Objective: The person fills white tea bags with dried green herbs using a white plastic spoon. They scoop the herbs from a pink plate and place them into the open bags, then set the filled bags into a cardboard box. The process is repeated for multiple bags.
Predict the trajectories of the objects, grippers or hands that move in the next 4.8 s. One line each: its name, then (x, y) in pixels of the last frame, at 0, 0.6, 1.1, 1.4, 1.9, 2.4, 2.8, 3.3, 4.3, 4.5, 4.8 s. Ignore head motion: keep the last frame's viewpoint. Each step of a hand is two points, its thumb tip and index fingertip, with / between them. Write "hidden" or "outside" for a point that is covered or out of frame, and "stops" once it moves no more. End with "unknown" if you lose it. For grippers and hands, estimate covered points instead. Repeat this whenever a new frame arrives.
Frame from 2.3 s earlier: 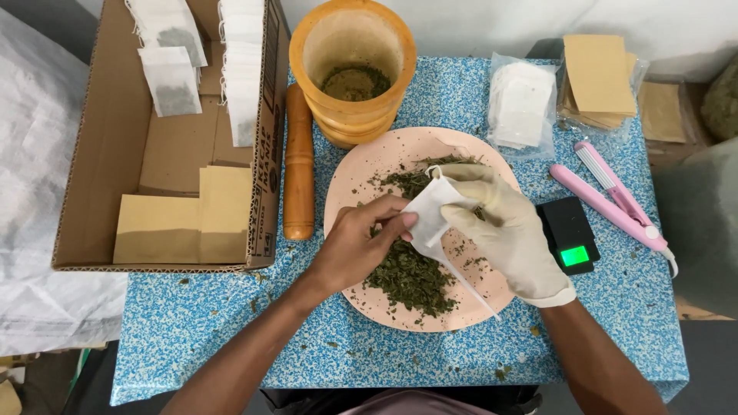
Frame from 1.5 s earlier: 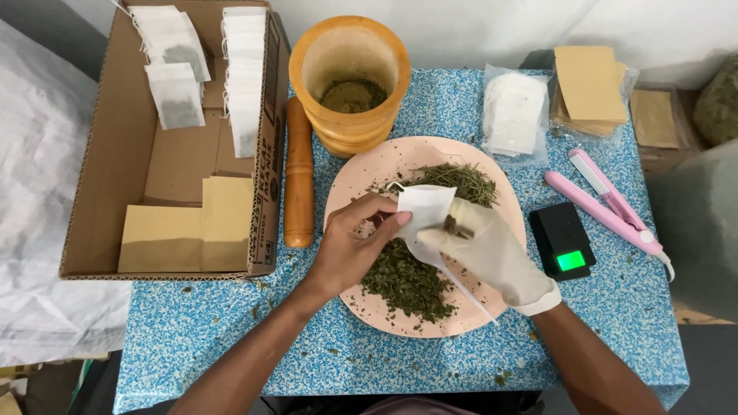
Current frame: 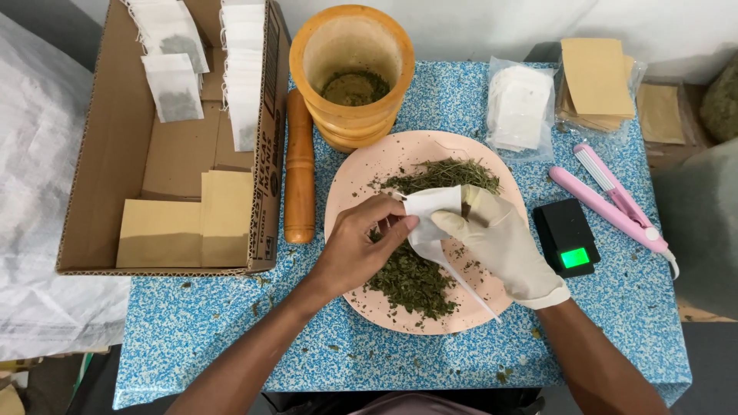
white tea bag with herbs: (432, 212) (428, 213) (412, 202) (406, 196) (394, 203) (378, 201) (385, 211) (400, 208) (401, 225) (405, 234) (404, 233)
white plastic spoon: (452, 271) (452, 271) (452, 271) (452, 271) (451, 236) (458, 215) (458, 218) (457, 221) (444, 230) (439, 234) (440, 237)
left hand: (411, 221)/(410, 225) (414, 220)/(409, 226) (394, 208)/(408, 204) (395, 207)/(396, 209) (389, 206)/(382, 192) (386, 197)/(377, 178) (391, 211)/(394, 192) (394, 215)/(393, 177) (385, 198)/(396, 192) (396, 211)/(408, 201) (392, 208)/(402, 196)
right hand: (422, 213)/(426, 207) (420, 213)/(416, 206) (428, 230)/(431, 216) (459, 236)/(462, 229) (468, 256)/(468, 255) (463, 238)/(463, 226) (462, 231)/(456, 221) (459, 235)/(455, 220) (455, 240)/(444, 227) (445, 240)/(432, 231) (450, 247)/(437, 234)

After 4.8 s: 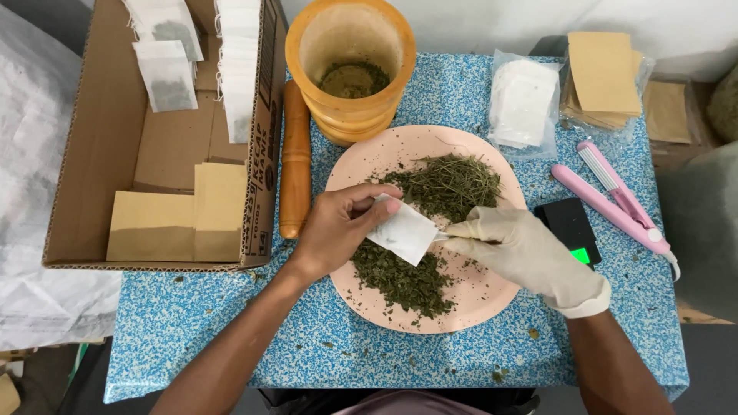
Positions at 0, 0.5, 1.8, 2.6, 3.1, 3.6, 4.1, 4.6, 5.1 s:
white tea bag with herbs: (402, 231) (399, 232) (401, 237) (397, 234) (392, 229) (391, 231) (384, 226) (387, 229) (386, 222)
right hand: (450, 245)/(437, 233) (440, 247)/(431, 242) (442, 249)/(431, 238) (445, 250)/(435, 244) (443, 249)/(432, 242) (448, 252)/(436, 245) (468, 259)/(453, 244) (453, 260)/(438, 244) (466, 257)/(453, 244)

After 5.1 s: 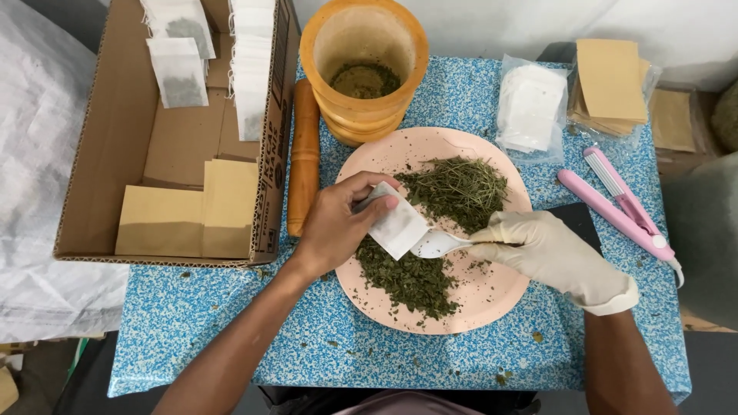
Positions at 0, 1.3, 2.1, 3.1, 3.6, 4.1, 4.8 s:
white tea bag with herbs: (395, 222) (425, 208) (437, 221) (441, 194) (444, 201) (434, 192) (435, 195)
left hand: (395, 201)/(399, 189) (409, 215)/(410, 209) (418, 225)/(422, 222) (411, 213)/(415, 211) (425, 234)/(423, 214) (425, 223)/(425, 217) (421, 216)/(427, 218)
right hand: (473, 259)/(460, 246) (438, 197)/(442, 191) (438, 209)/(444, 206) (418, 221)/(434, 199) (420, 224)/(431, 196) (433, 214)/(431, 209) (431, 214)/(424, 203)

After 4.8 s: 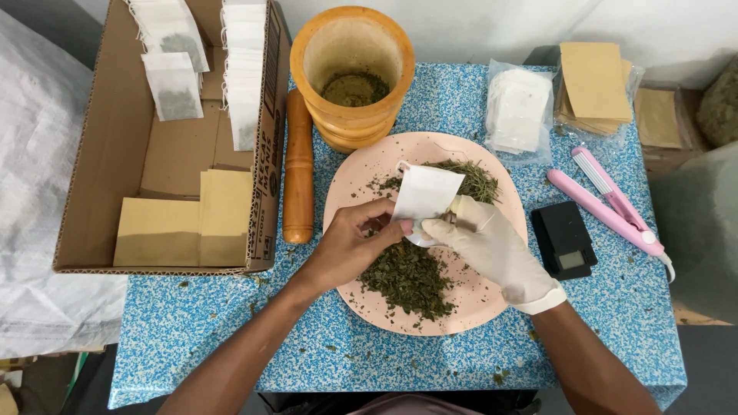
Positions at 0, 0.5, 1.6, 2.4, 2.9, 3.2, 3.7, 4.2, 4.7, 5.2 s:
white tea bag with herbs: (424, 198) (430, 204) (420, 200) (400, 190) (404, 190) (407, 191) (409, 189) (433, 216) (567, 206) (571, 221)
left hand: (411, 220)/(417, 222) (409, 228)/(410, 224) (408, 223)/(409, 223) (392, 209)/(390, 213) (395, 212)/(395, 214) (396, 211)/(397, 213) (396, 211)/(396, 214) (415, 236)/(418, 239) (407, 232)/(413, 227) (405, 226)/(409, 226)
right hand: (421, 218)/(414, 207) (412, 220)/(413, 210) (415, 218)/(416, 210) (588, 251)/(575, 220) (578, 245)/(586, 203) (541, 253)/(579, 207) (543, 249)/(589, 196) (446, 204)/(447, 195) (595, 194)/(598, 179) (611, 223)/(640, 213)

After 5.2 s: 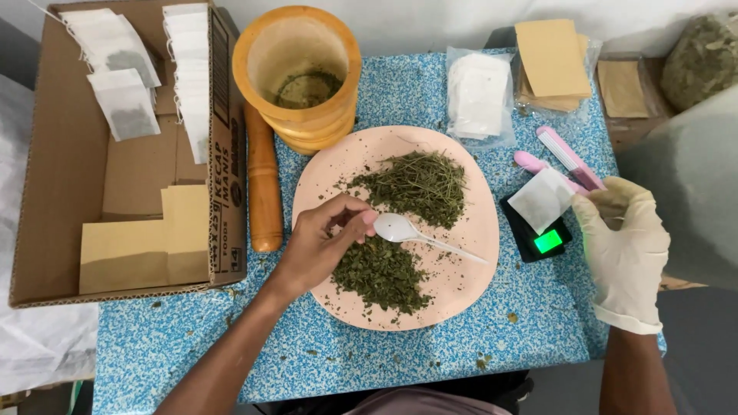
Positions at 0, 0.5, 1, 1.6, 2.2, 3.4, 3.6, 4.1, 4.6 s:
white tea bag with herbs: (541, 199) (539, 200) (543, 200) (379, 196) (147, 108) hidden hidden hidden hidden
wide brown paper pouch: (125, 256) (125, 256) (125, 256) (125, 256) (125, 256) (125, 256) (125, 256) (133, 262) (135, 267)
tall brown paper pouch: (187, 234) (187, 234) (187, 234) (187, 234) (187, 234) (187, 234) (187, 234) (183, 206) (196, 234)
left hand: (370, 223)/(376, 222) (370, 223)/(375, 223) (371, 221)/(376, 222) (334, 218)/(323, 168) (143, 101)/(124, 127) (195, 167)/(179, 161) (193, 179)/(184, 165) (189, 193)/(194, 155) (200, 233)/(195, 210)
right hand: (579, 198)/(605, 185) (563, 192)/(591, 185) (572, 191)/(589, 181) (403, 205)/(402, 184) (162, 95)/(162, 102) (221, 153)/(227, 154) (223, 163)/(233, 165) (206, 177)/(227, 178) (193, 187)/(222, 184)

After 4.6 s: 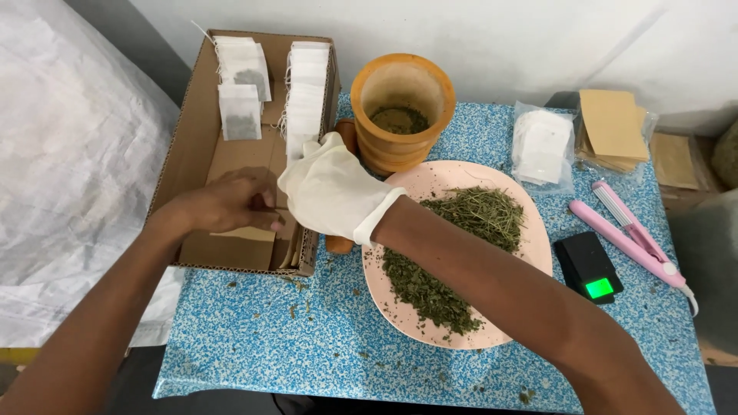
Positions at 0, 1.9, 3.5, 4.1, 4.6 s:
wide brown paper pouch: (226, 246) (232, 255) (238, 256) (243, 256) (219, 252)
tall brown paper pouch: (288, 225) (290, 246) (280, 250) (291, 224) (299, 203)
left hand: (285, 226)/(280, 206) (247, 262)/(234, 253) (252, 247)/(259, 249) (263, 225)/(270, 230) (414, 241)/(413, 233)
right hand: (290, 186)/(313, 187) (288, 210)/(308, 216) (284, 244)/(297, 237) (292, 245)/(299, 244) (425, 232)/(433, 226)

